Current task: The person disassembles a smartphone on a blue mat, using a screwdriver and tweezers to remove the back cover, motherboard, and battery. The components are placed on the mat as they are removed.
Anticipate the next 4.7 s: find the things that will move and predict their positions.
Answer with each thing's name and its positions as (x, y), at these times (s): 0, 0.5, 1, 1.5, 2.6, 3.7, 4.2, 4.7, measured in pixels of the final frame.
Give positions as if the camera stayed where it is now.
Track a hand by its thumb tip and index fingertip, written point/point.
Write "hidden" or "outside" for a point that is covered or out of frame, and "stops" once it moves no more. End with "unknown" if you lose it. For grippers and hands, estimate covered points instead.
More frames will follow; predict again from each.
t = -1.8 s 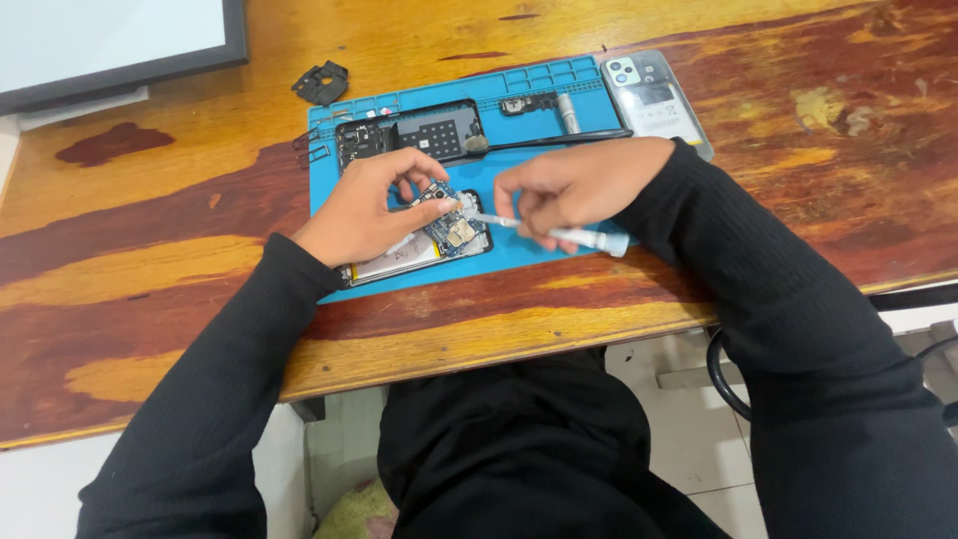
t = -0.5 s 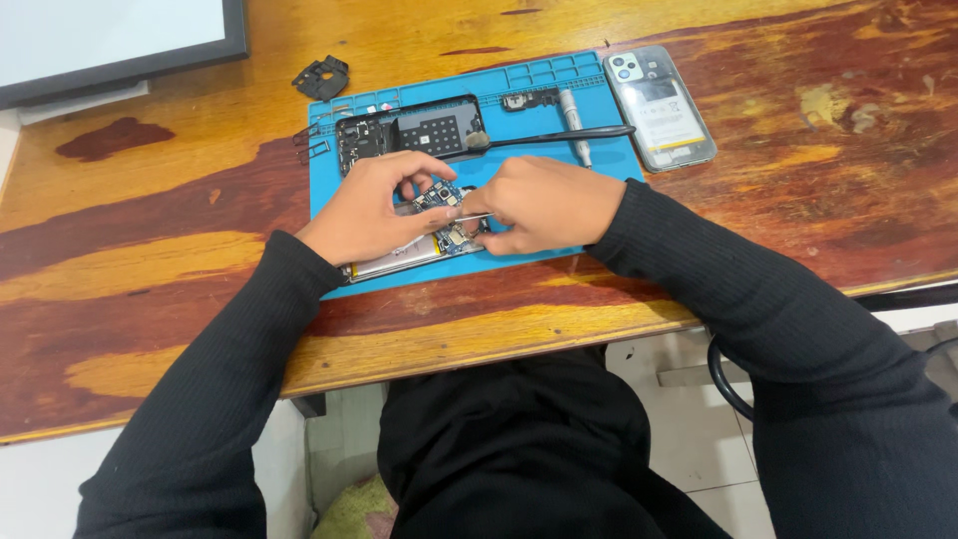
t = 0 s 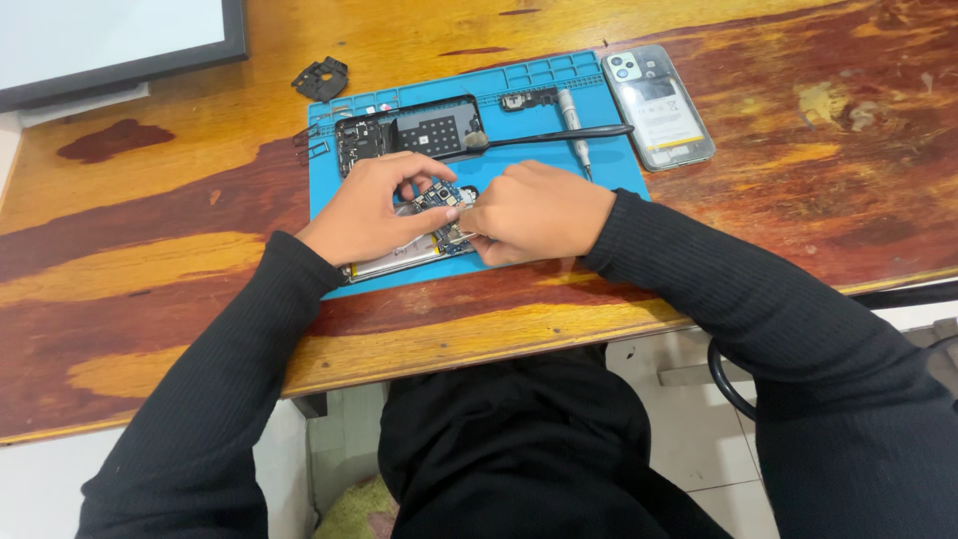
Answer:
phone motherboard: (445, 211) (441, 206) (445, 167) (455, 150) (392, 119) (409, 128) stops
metal tweezers: (473, 237) (473, 221) (506, 145) (513, 124) (560, 90) (525, 122) (532, 120) (536, 124)
black cleaning brush: (548, 136) (548, 136) (548, 136) (548, 136) (517, 89) (479, 129) stops
left hand: (452, 220)/(452, 183) (450, 206)/(450, 176) (430, 160)/(423, 138) (424, 144)/(442, 137) (389, 121)/(398, 112) (417, 136)/(424, 116) stops
right hand: (488, 247)/(496, 236) (483, 248)/(481, 235) (481, 176)/(491, 163) (483, 135)/(495, 143) (530, 102)/(535, 107) (490, 133)/(503, 136) stops

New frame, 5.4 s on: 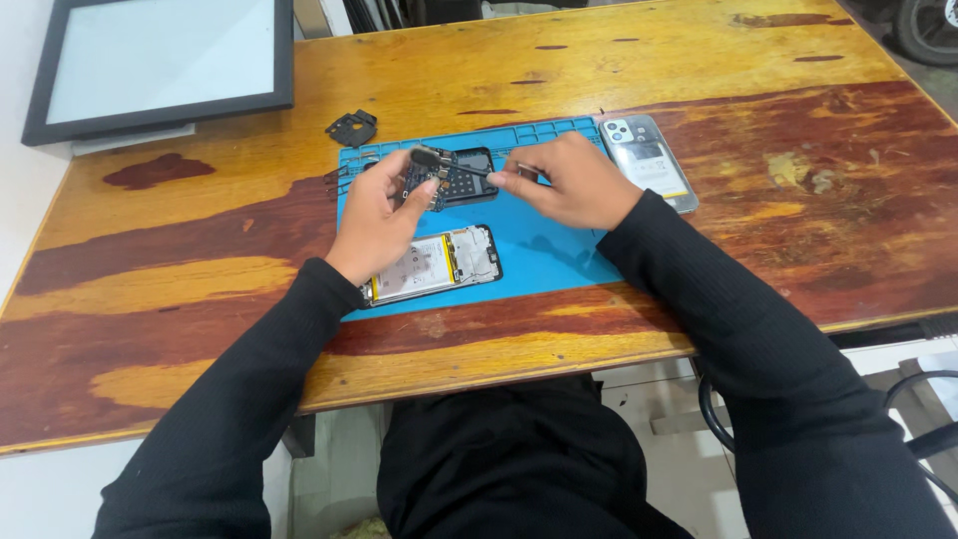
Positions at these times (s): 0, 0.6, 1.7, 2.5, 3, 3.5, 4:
phone motherboard: (421, 181) (410, 162) (403, 160) (438, 171) (422, 159) (415, 147) (407, 145)
left hand: (433, 186)/(437, 167) (419, 175)/(425, 155) (419, 169)/(422, 155) (431, 182)/(432, 166) (428, 180)/(427, 152) (422, 171)/(416, 137) (416, 164)/(411, 136)

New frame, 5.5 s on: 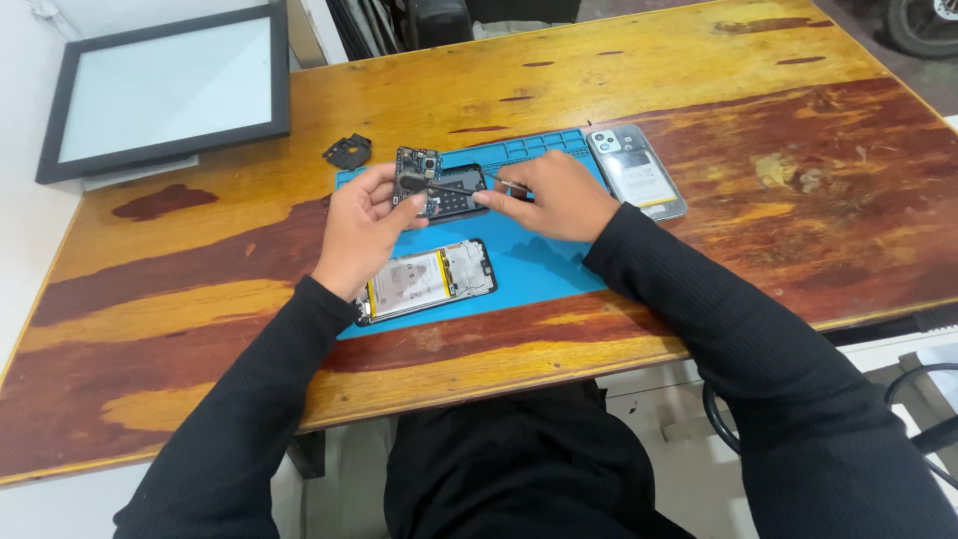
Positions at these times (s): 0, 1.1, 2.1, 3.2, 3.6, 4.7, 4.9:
phone motherboard: (415, 180) (412, 174) (410, 179) (408, 179) (416, 187) (403, 191) (389, 201)
metal tweezers: (515, 186) (526, 181) (526, 187) (523, 186) (520, 189) (521, 200) (519, 206)
black cleaning brush: (476, 195) (482, 193) (482, 205) (479, 209) (475, 212) (484, 216) (479, 223)
left hand: (422, 195)/(422, 171) (391, 168)/(418, 175) (387, 166)/(416, 180) (384, 168)/(413, 178) (391, 171)/(418, 181) (379, 174)/(409, 180) (369, 167)/(409, 177)
right hand: (483, 198)/(512, 205) (488, 201)/(519, 207) (489, 215)/(524, 210) (489, 216)/(523, 210) (488, 215)/(522, 211) (489, 230)/(525, 218) (486, 235)/(524, 222)

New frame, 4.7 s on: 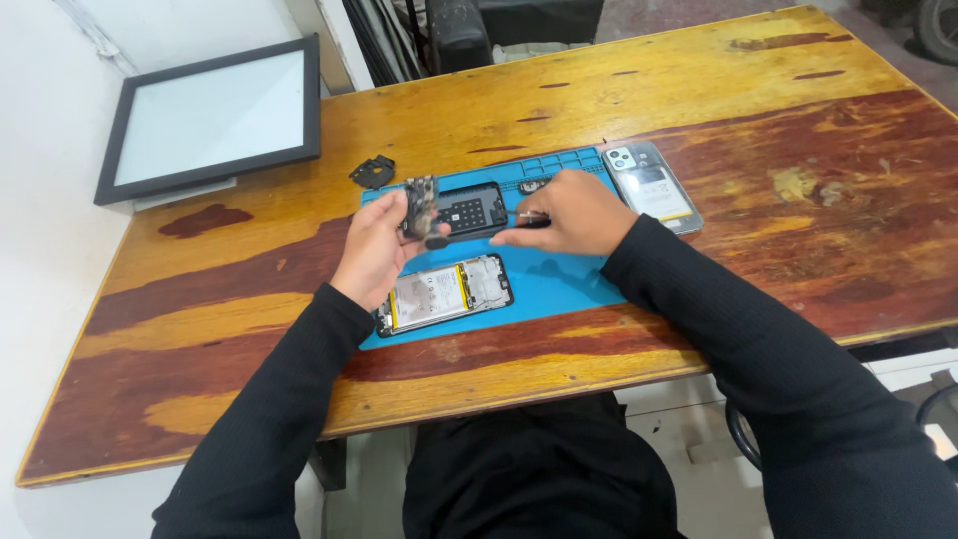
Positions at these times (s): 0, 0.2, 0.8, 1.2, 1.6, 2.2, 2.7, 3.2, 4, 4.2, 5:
phone motherboard: (421, 208) (407, 218) (428, 224) (430, 222) (423, 219) (420, 214) (417, 215) (421, 215) (424, 218) (424, 221) (466, 239)
metal tweezers: (533, 216) (531, 221) (524, 225) (518, 231) (521, 232) (522, 236) (534, 208) (523, 232) (522, 230) (528, 211) (554, 205)
black cleaning brush: (497, 231) (492, 238) (484, 238) (477, 241) (480, 242) (478, 240) (493, 206) (478, 235) (479, 232) (485, 202) (526, 220)
left hand: (398, 192)/(426, 198) (389, 186)/(426, 195) (411, 188)/(455, 213) (404, 189)/(456, 208) (392, 187)/(444, 201) (387, 181)/(442, 196) (388, 183)/(437, 195) (388, 185)/(439, 195) (397, 184)/(454, 202) (398, 186)/(455, 205) (485, 265)/(479, 208)
right hand: (502, 244)/(538, 233) (499, 249)/(536, 237) (494, 247)/(533, 235) (492, 247)/(523, 238) (494, 248)/(523, 241) (496, 245)/(519, 242) (497, 229)/(539, 236) (486, 249)/(515, 250) (484, 230)/(520, 238) (484, 223)/(516, 235) (533, 228)/(571, 223)

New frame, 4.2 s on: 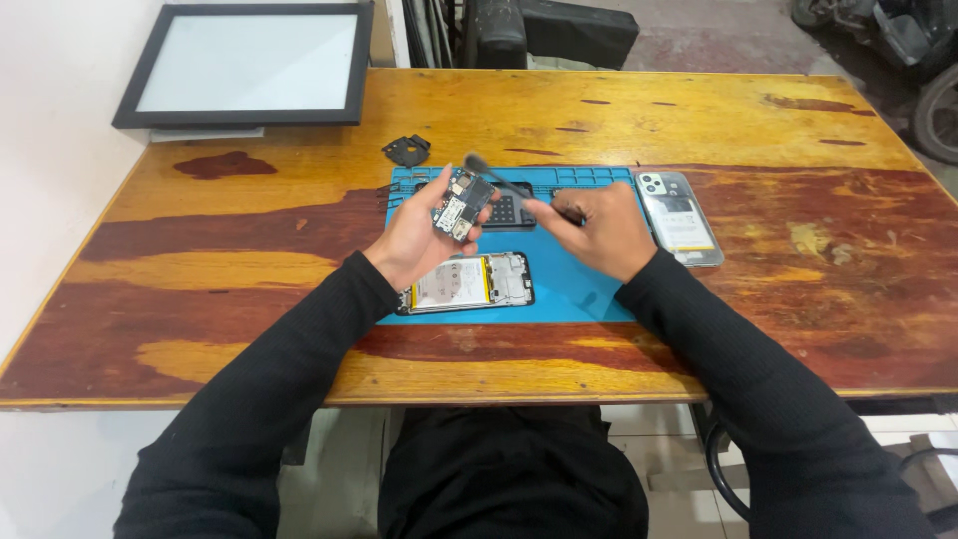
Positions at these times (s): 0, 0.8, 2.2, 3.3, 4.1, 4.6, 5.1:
phone motherboard: (463, 205) (503, 231) (532, 237) (582, 198) (518, 205) stops
metal tweezers: (570, 214) (586, 214) (569, 231) (605, 187) (546, 201) (571, 212) (581, 221)
black cleaning brush: (530, 198) (556, 224) (572, 233) (572, 233) (562, 230) (556, 228) (554, 240)
left hand: (445, 165)/(496, 195) (519, 259)/(524, 203) (513, 268)/(508, 240) (505, 317)/(497, 298) (504, 327)/(500, 313) (503, 325)/(499, 311) (499, 322)/(495, 305)
right hand: (525, 218)/(552, 235) (562, 233)/(598, 235) (537, 274)/(537, 198) (577, 224)/(583, 174) (519, 233)/(529, 192) (549, 241)/(564, 228) (552, 247)/(555, 248)

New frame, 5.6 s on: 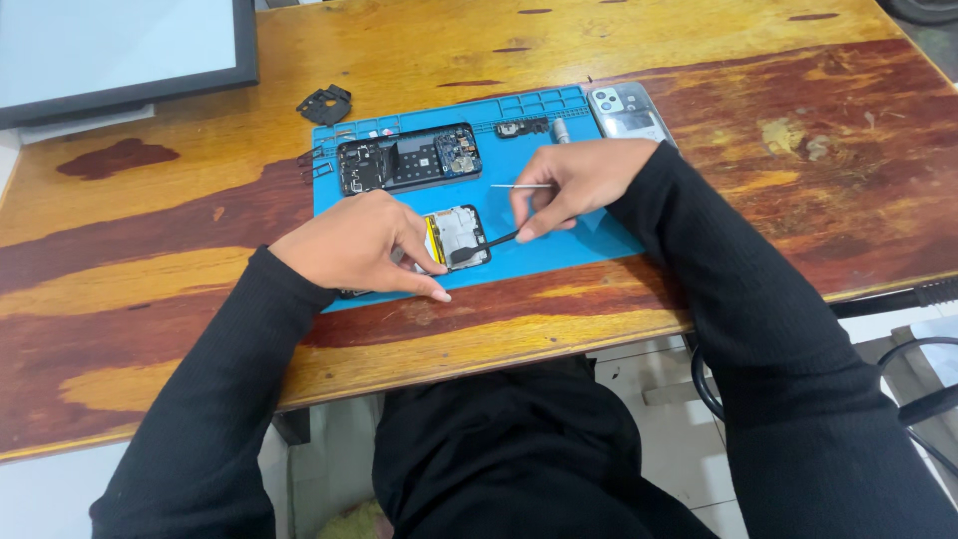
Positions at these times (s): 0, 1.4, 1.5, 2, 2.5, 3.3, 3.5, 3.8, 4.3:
metal tweezers: (539, 186) (546, 172) (554, 162) (544, 163) (535, 162) (542, 154) (554, 142) (552, 153) (558, 143)
black cleaning brush: (521, 232) (526, 218) (533, 208) (520, 204) (519, 200) (526, 192) (539, 177) (540, 190) (552, 180)
left hand: (440, 305)/(438, 276) (454, 296)/(453, 272) (453, 299)/(452, 272) (449, 301)/(452, 270) (449, 297)/(451, 268) (445, 286)/(441, 210) (445, 297)/(434, 209) (426, 258)/(418, 195) (438, 195)/(423, 150)
right hand: (525, 241)/(535, 239) (526, 225)/(556, 215) (535, 219)/(562, 210) (520, 208)/(538, 207) (513, 211)/(539, 206) (516, 208)/(538, 197) (533, 192)/(545, 181) (538, 204)/(547, 188) (550, 193)/(558, 177)

